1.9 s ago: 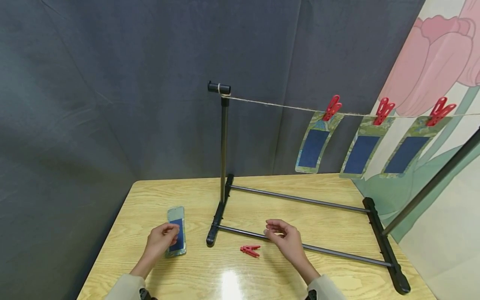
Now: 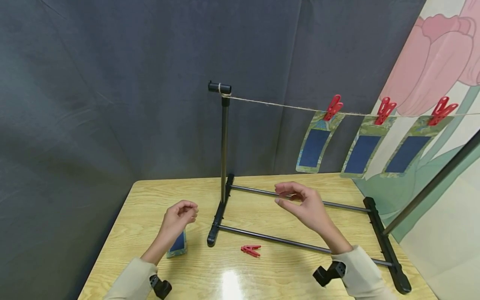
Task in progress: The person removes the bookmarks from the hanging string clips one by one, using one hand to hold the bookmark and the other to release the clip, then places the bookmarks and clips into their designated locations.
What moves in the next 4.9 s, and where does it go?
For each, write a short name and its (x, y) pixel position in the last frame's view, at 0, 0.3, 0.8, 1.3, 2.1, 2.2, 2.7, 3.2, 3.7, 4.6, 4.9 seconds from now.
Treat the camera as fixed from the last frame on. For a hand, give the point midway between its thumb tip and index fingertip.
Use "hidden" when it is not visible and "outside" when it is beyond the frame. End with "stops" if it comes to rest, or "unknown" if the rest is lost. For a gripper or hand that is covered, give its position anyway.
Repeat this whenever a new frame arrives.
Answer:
left hand: (203, 209) (203, 206) (207, 201) (214, 195) (220, 188) (222, 187) (227, 183) (230, 181) (233, 179) (244, 178) (248, 177)
right hand: (282, 194) (283, 189) (288, 181) (292, 174) (300, 159) (301, 156) (311, 146) (321, 135) (329, 123) (339, 106) (343, 103)

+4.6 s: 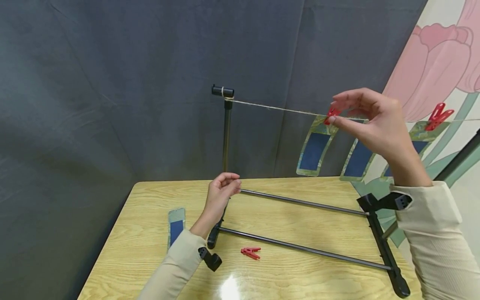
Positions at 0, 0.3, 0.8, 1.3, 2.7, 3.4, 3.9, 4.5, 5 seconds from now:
left hand: (245, 179) (249, 179) (252, 178) (257, 177) (269, 176) (280, 177) (284, 175) (289, 174) (294, 173)
right hand: (339, 110) (343, 108) (347, 103) (351, 99) (343, 104) (339, 104) stops

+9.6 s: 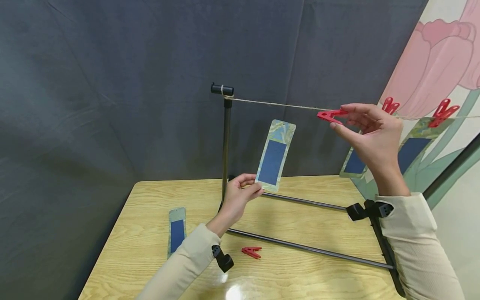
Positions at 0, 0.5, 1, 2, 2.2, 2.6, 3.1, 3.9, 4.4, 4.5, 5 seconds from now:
red plastic clothespin: (331, 117) (320, 124) (314, 130) (306, 145) (305, 147) (301, 153) (297, 162) (290, 176) (286, 185) (285, 186) (281, 194)
left hand: (266, 181) (257, 184) (254, 186) (242, 192) (240, 193) (237, 196) (232, 198) (218, 206) (210, 210) (209, 211) (201, 217)
right hand: (345, 114) (335, 124) (330, 133) (322, 149) (320, 151) (316, 157) (312, 166) (305, 182) (301, 189) (300, 191) (295, 198)

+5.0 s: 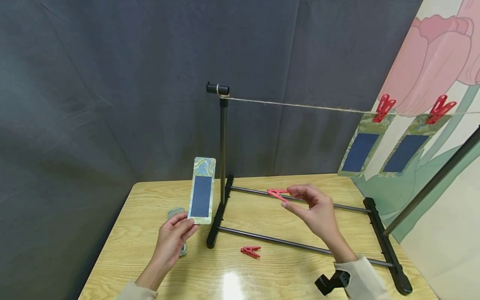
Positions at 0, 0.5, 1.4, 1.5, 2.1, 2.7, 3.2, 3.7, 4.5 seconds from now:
red plastic clothespin: (277, 194) (274, 201) (269, 208) (268, 210) (266, 215) (263, 220) (262, 224) (260, 229) (261, 236)
left hand: (197, 219) (193, 222) (185, 228) (185, 229) (182, 233) (179, 235) (178, 238) (175, 242) (172, 247)
right hand: (292, 198) (288, 204) (282, 212) (281, 212) (279, 217) (276, 221) (274, 225) (271, 230) (271, 238)

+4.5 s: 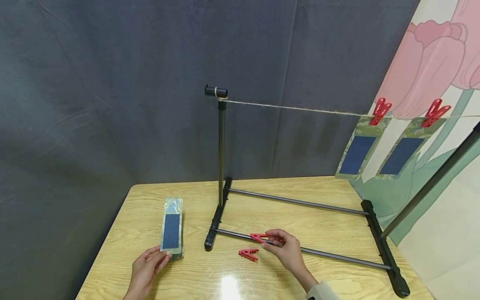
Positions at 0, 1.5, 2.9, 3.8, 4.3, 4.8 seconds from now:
red plastic clothespin: (259, 238) (259, 244) (258, 251) stops
left hand: (169, 250) (169, 257) (168, 261) (168, 261) (166, 260) (162, 252)
right hand: (269, 240) (267, 246) (268, 253) (268, 255) (269, 248) (270, 240)

